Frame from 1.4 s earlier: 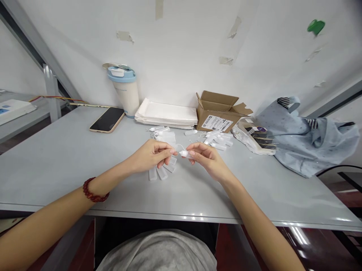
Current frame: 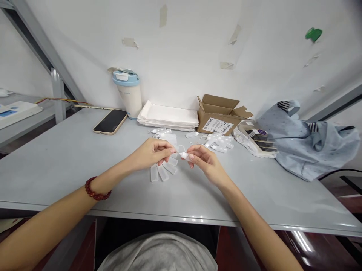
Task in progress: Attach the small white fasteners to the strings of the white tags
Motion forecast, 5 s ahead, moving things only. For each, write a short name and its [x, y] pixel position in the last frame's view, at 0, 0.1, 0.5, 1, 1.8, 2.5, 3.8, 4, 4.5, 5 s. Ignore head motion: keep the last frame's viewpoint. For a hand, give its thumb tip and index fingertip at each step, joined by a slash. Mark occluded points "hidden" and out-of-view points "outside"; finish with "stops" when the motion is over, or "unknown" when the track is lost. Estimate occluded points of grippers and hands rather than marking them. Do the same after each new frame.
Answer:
small translucent white tag with string: [187, 157] [186, 157] [185, 154] [184, 155] [185, 151] [179, 155] [190, 149] [190, 150] [188, 153] [188, 153]
left hand: [176, 151]/[175, 157] [177, 153]/[175, 159] [175, 149]/[171, 155] [175, 151]/[172, 158] [174, 148]/[171, 153] [169, 148]/[162, 157] [171, 146]/[172, 138] [171, 147]/[173, 146] [175, 149]/[176, 153] [176, 149]/[175, 153]
right hand: [189, 155]/[188, 154] [188, 156]/[187, 154] [187, 158]/[180, 154] [188, 156]/[180, 154] [190, 154]/[181, 154] [193, 150]/[188, 151] [194, 151]/[189, 150] [196, 150]/[190, 152] [194, 151]/[187, 155] [195, 151]/[188, 155]

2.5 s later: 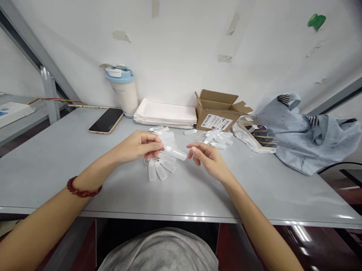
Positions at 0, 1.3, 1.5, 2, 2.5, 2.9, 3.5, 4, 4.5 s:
small translucent white tag with string: [176, 154] [188, 147] [188, 148] [186, 151] [186, 151] [186, 151] [186, 151] [185, 151] [184, 153]
left hand: [166, 147]/[159, 157] [169, 144]/[169, 136] [169, 146]/[171, 145] [172, 148]/[174, 152] [173, 148]/[173, 152] [173, 148]/[173, 153] [173, 148]/[173, 152] [173, 149]/[173, 153] [173, 151]/[172, 156]
right hand: [191, 148]/[186, 149] [192, 149]/[187, 148] [194, 148]/[188, 150] [192, 149]/[185, 153] [192, 149]/[186, 154] [192, 149]/[186, 153] [193, 148]/[186, 153] [191, 149]/[185, 154] [188, 151]/[181, 155]

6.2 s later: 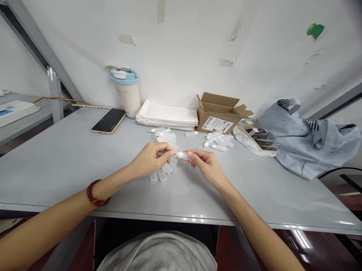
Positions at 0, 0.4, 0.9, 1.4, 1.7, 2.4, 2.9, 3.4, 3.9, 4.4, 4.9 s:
small translucent white tag with string: [184, 156] [186, 153] [183, 157] [169, 152] [169, 153] [169, 153] [169, 153] hidden hidden hidden hidden
small translucent white tag with string: hidden hidden hidden hidden [213, 145] [208, 145] [198, 146] [189, 156] [187, 158] stops
left hand: [175, 153]/[171, 161] [171, 144]/[172, 153] [174, 156]/[171, 161] [161, 147]/[156, 154] [157, 146]/[150, 155] [156, 141]/[150, 149] [164, 141]/[164, 143] [172, 150]/[171, 154] [175, 157]/[176, 161] stops
right hand: [189, 153]/[181, 156] [191, 150]/[186, 159] [188, 154]/[181, 156] [200, 148]/[198, 145] [213, 148]/[209, 141] [215, 148]/[204, 142] [199, 148]/[192, 144] [191, 154]/[182, 155] [188, 156]/[180, 158] [187, 157]/[180, 159] [187, 159]/[180, 159]

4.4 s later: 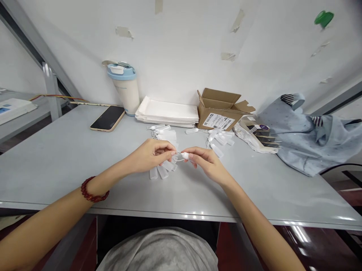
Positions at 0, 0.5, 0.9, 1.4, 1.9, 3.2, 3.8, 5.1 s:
left hand: [174, 154]/[176, 159] [174, 155]/[176, 160] [174, 155]/[175, 159] [175, 157]/[174, 163] [175, 153]/[172, 162] [172, 143]/[168, 155] [173, 149]/[168, 159] [176, 150]/[176, 160]

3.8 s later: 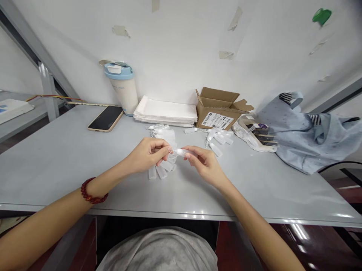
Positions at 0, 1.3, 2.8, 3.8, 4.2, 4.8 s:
left hand: [172, 149]/[166, 159] [174, 150]/[174, 160] [173, 147]/[166, 157] [172, 147]/[168, 157] [173, 146]/[169, 157] [172, 144]/[168, 153]

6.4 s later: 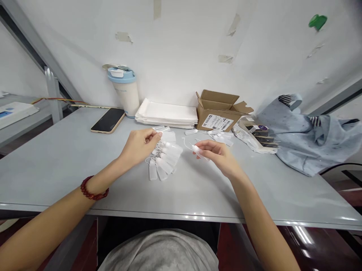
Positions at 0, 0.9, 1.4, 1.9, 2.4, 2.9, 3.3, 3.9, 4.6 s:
small translucent white tag with string: [198, 151] [190, 157] [189, 158] [188, 158] [189, 155] [189, 156] [188, 156] [188, 158] [186, 159]
left hand: [161, 135]/[156, 145] [177, 151]/[176, 157] [177, 150]/[176, 157] [177, 152]/[177, 158] [177, 152]/[175, 157] [177, 154]/[176, 159] [178, 153]/[178, 158] [176, 152]/[171, 159] [178, 158]/[174, 165]
right hand: [198, 151]/[194, 148] [192, 158]/[186, 155] [190, 158]/[185, 156] [189, 158]/[185, 156] [191, 156]/[186, 153] [191, 157]/[186, 154] [190, 156]/[185, 154] [189, 158]/[184, 154] [187, 159]/[182, 158]

